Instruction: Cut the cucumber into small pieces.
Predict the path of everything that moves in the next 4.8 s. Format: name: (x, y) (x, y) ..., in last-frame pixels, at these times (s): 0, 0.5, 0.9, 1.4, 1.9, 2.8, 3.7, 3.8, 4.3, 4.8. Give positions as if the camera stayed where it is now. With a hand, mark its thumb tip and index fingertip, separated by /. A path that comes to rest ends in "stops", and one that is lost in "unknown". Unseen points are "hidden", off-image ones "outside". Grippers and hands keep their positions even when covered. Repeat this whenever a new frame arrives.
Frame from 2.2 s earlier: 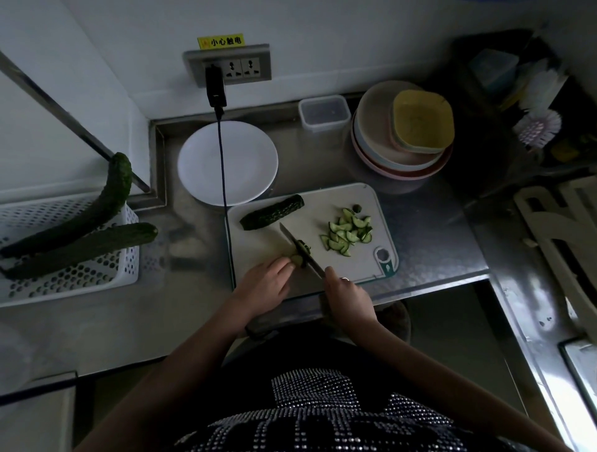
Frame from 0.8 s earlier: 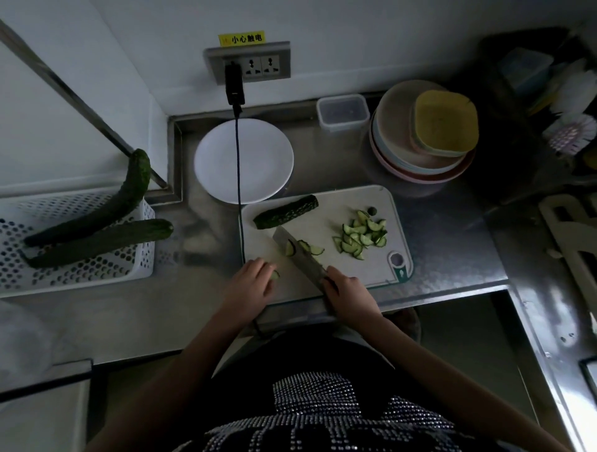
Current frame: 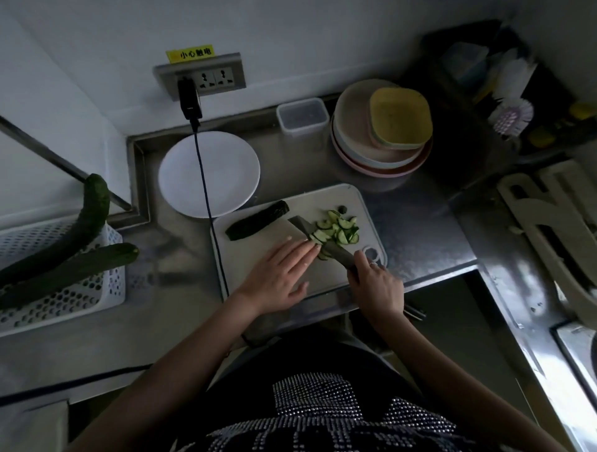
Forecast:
kitchen knife: (336, 252) (356, 260) (361, 240) (359, 237) (312, 253) (303, 257) (315, 255) (315, 255) (308, 252) (304, 255)
short cucumber end piece: hidden hidden hidden hidden (279, 273) (285, 265) (294, 261) (293, 262) (296, 264) (299, 262)
left hand: (306, 278)/(312, 248) (346, 259)/(338, 242) (310, 227)/(312, 210) (325, 263)/(319, 241) (272, 284)/(268, 276) (282, 257)/(280, 263) (292, 267)/(297, 252) (294, 267)/(298, 256) (287, 283)/(293, 270) (285, 283)/(296, 262)
right hand: (350, 264)/(355, 258) (365, 267)/(369, 257) (372, 262)/(372, 265) (367, 258)/(375, 270) (329, 275)/(335, 278) (317, 276)/(323, 282) (326, 277)/(330, 284) (326, 277)/(330, 284) (317, 274)/(320, 279) (317, 278)/(320, 278)

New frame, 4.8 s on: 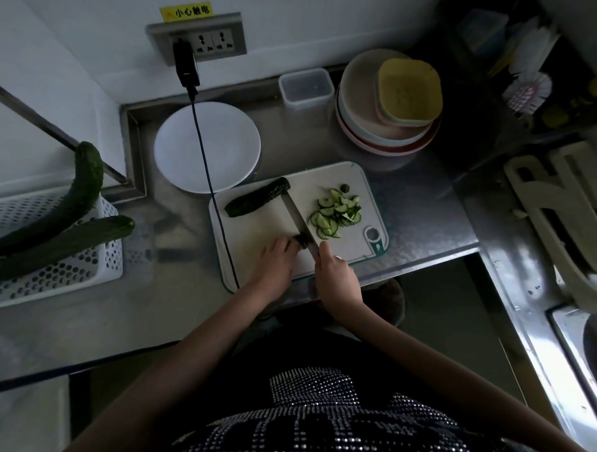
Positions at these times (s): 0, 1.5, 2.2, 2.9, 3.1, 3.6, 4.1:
kitchen knife: (306, 233) (308, 231) (308, 232) (306, 233) (303, 237) (306, 233) (319, 226)
left hand: (286, 262)/(297, 241) (285, 264)/(293, 248) (282, 270)/(289, 253) (284, 268)/(290, 256) (283, 271)/(290, 258) (282, 272)/(290, 258) (278, 271)/(289, 249)
right hand: (318, 256)/(321, 256) (322, 257)/(326, 261) (323, 263)/(323, 262) (319, 259)/(323, 261) (322, 267)/(320, 263) (319, 259)/(322, 261) (329, 252)/(330, 253)

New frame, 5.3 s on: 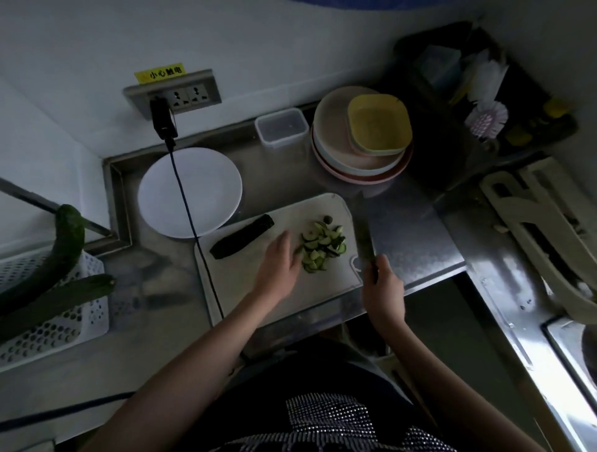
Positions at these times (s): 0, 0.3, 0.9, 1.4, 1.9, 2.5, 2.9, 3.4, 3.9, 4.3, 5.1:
kitchen knife: (366, 244) (355, 234) (354, 227) (302, 238) (282, 258) (302, 264) (287, 264) (283, 264) (281, 268) (279, 269) (285, 266)
long cucumber half: (242, 237) (242, 237) (249, 232) (251, 257) (235, 260) (258, 281) (265, 279) (255, 282) (252, 284) stops
left hand: (301, 252)/(287, 228) (311, 263)/(292, 226) (247, 250)/(235, 232) (262, 268)/(247, 271) (239, 270)/(231, 264) (259, 282)/(263, 270) (260, 293)/(272, 272) (257, 299)/(272, 282) (254, 298)/(271, 280) (262, 291)/(271, 281) (258, 290)/(270, 283)
right hand: (369, 263)/(369, 271) (363, 258)/(363, 260) (360, 245)/(361, 251) (312, 261)/(316, 266) (290, 281)/(293, 291) (304, 291)/(308, 301) (299, 288)/(305, 298) (293, 289)/(300, 295) (294, 297)/(297, 294) (288, 296)/(294, 301) (294, 294)/(299, 299)

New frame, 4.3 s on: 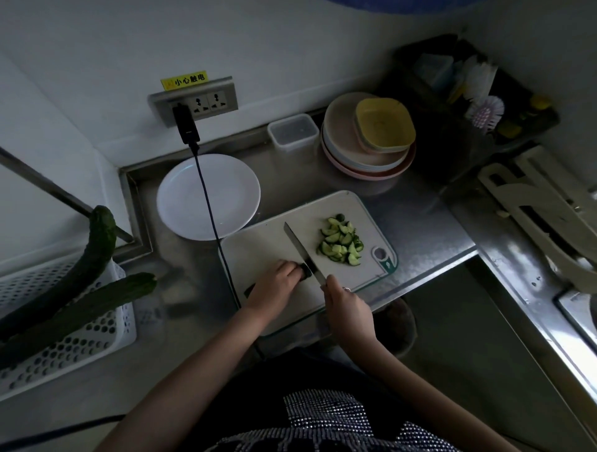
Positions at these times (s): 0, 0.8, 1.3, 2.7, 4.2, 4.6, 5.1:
kitchen knife: (310, 261) (316, 257) (306, 266) (303, 266) (345, 262) stops
long cucumber half: (283, 280) (282, 281) (281, 280) (280, 281) (300, 281) stops
left hand: (291, 287)/(299, 277) (289, 285)/(298, 279) (289, 285)/(300, 277) (286, 286)/(294, 274) (349, 252)/(343, 241) (354, 245)/(335, 242) (352, 248)/(337, 245)
right hand: (322, 287)/(328, 291) (327, 284)/(333, 289) (321, 290)/(327, 294) (318, 292)/(323, 289) (349, 273)/(353, 264) (348, 272)/(350, 249) (345, 271)/(349, 251)

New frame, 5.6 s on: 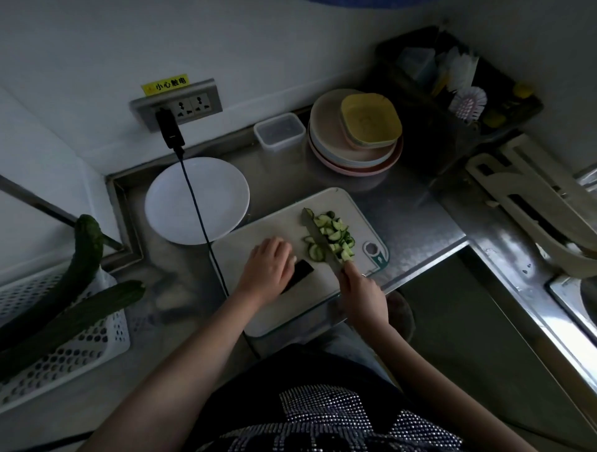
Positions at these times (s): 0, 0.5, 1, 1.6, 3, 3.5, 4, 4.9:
kitchen knife: (328, 253) (308, 259) (303, 264) (302, 267) (314, 260) (300, 267) stops
long cucumber half: (291, 278) (286, 279) (278, 277) (278, 279) (278, 280) (274, 280) stops
left hand: (293, 256)/(287, 253) (282, 301)/(295, 271) (288, 286)/(298, 274) (289, 285)/(299, 272) (289, 286)/(297, 276) (290, 284)/(297, 278) (289, 285)/(297, 276) (288, 284)/(293, 280)
right hand: (337, 270)/(345, 276) (323, 280)/(331, 283) (318, 288)/(326, 291) (328, 299)/(323, 287) (327, 281)/(333, 287) (315, 289)/(324, 290) stops

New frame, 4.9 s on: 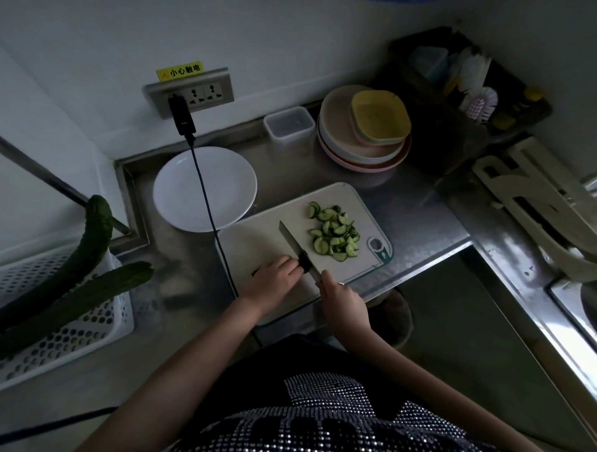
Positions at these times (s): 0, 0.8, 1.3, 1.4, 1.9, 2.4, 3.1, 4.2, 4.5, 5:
right hand: (318, 282)/(325, 283) (322, 276)/(328, 283) (320, 289)/(322, 286) (324, 292)/(322, 286) (314, 284)/(321, 286) (314, 289)/(319, 286) (314, 283)/(321, 284) (313, 288)/(317, 284) (323, 294)/(317, 285) (313, 291)/(319, 286)

